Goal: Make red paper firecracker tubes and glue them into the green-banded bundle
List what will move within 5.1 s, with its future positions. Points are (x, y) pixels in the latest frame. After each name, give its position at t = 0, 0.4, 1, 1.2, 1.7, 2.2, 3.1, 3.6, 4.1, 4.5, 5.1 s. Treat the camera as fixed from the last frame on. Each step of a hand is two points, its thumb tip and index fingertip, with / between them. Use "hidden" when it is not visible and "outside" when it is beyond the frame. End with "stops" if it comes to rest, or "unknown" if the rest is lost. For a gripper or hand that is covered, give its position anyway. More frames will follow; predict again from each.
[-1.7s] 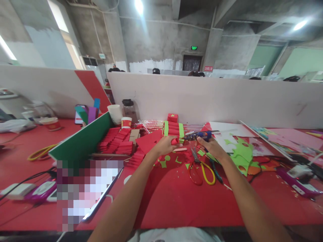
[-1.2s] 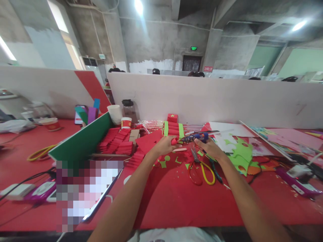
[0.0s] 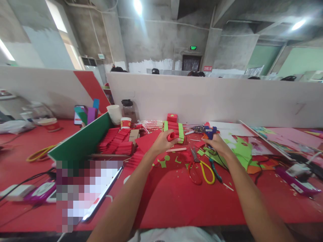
blue hot glue gun: (208, 131) (206, 134) (211, 143) (210, 144) (213, 146) stops
red paper tube: (171, 136) (171, 137) (169, 133) (169, 133) (167, 133) (167, 133) (175, 141) stops
small green paper circle: (167, 158) (167, 158) (167, 158) (167, 158) (167, 158) (173, 149) (181, 142) stops
left hand: (180, 139)/(173, 141) (180, 139)/(172, 141) (176, 134)/(169, 138) (176, 134)/(169, 138) (173, 134)/(168, 136) (173, 133)/(168, 137) (175, 144)/(174, 143) (176, 145)/(176, 145) stops
right hand: (202, 140)/(205, 142) (202, 143)/(204, 143) (212, 150)/(216, 150) (210, 146)/(214, 144) (167, 162)/(164, 157) (172, 150)/(172, 148) (183, 141)/(185, 141) (183, 143)/(185, 142) (180, 143)/(182, 143) stops

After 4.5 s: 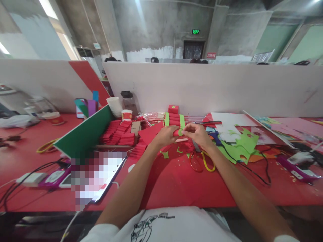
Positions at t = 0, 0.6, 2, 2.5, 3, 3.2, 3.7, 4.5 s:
right hand: (182, 133)/(184, 132) (181, 133)/(183, 132) (179, 137)/(176, 127) (178, 137)/(176, 127) (178, 136)/(181, 126) (177, 138)/(180, 127) (178, 136)/(181, 125) (179, 138)/(180, 129)

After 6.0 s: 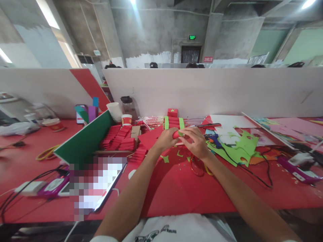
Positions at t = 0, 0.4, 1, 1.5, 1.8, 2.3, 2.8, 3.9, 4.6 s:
left hand: (179, 138)/(179, 137) (178, 138)/(181, 134) (178, 136)/(179, 133) (178, 135)/(177, 131) (177, 135)/(176, 132) (176, 134)/(174, 130) (175, 133)/(173, 130) (179, 136)/(177, 132) (181, 136)/(179, 132)
right hand: (182, 138)/(179, 133) (182, 136)/(182, 130) (183, 135)/(182, 132) (183, 135)/(181, 131) (181, 138)/(178, 126) (178, 140)/(178, 125) (179, 140)/(176, 127) (182, 136)/(180, 126) (183, 134)/(181, 126)

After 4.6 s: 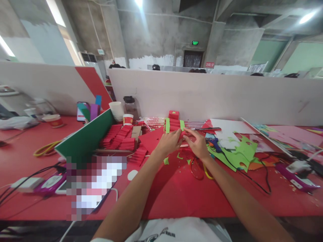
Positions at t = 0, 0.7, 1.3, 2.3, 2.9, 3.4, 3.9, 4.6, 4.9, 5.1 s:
right hand: (185, 137)/(183, 129) (187, 139)/(182, 134) (188, 139)/(183, 136) (185, 145)/(187, 147) (183, 149)/(181, 154) (186, 155)/(179, 153) (187, 145)/(185, 148) (186, 149)/(182, 151) (184, 151)/(188, 155) (189, 145)/(184, 146)

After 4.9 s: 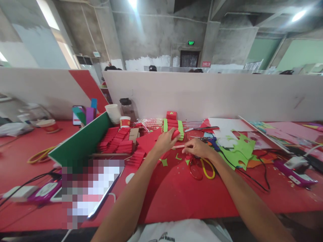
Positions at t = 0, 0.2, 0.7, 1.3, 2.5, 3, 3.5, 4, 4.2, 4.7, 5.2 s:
red paper tube: (175, 135) (176, 135) (178, 136) (177, 135) (176, 135) (176, 135) (174, 133) (177, 135) (179, 137) (187, 137) (189, 136)
left hand: (180, 136)/(177, 135) (179, 136)/(177, 135) (180, 139)/(178, 137) (178, 138)/(176, 136) (176, 137)/(174, 135) (177, 139)/(175, 136) (178, 135)/(176, 134) (185, 138)/(183, 138) (187, 139)/(186, 143) (185, 137)/(185, 132) (187, 142)/(189, 138)
right hand: (182, 152)/(186, 155) (187, 145)/(182, 147) (183, 140)/(180, 132) (184, 139)/(179, 132) (183, 141)/(177, 137) (182, 141)/(177, 134) (184, 140)/(180, 137) (186, 135)/(185, 132) (183, 137)/(182, 131) (193, 129)/(193, 129) (194, 129)/(193, 130)

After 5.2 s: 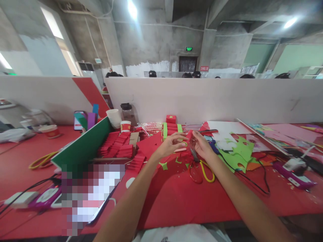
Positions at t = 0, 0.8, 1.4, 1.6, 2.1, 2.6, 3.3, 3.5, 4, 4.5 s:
red paper tube: (188, 139) (188, 136) (198, 130) (197, 131) (196, 134) (194, 136) (191, 140) stops
left hand: (186, 145)/(188, 142) (186, 145)/(187, 137) (171, 134)/(170, 134) (173, 141)/(172, 142) (184, 187)/(187, 174) (182, 188)/(190, 174) (185, 192)/(186, 184) (183, 190)/(191, 178) (184, 189)/(188, 180) (185, 190)/(187, 179)
right hand: (193, 133)/(192, 133) (194, 131)/(194, 126) (202, 127)/(205, 126) (201, 128)/(203, 126) (198, 129)/(200, 127) (195, 131)/(197, 128) (191, 137)/(192, 131) (190, 139)/(192, 131) (188, 142)/(187, 136) (189, 138)/(190, 134)

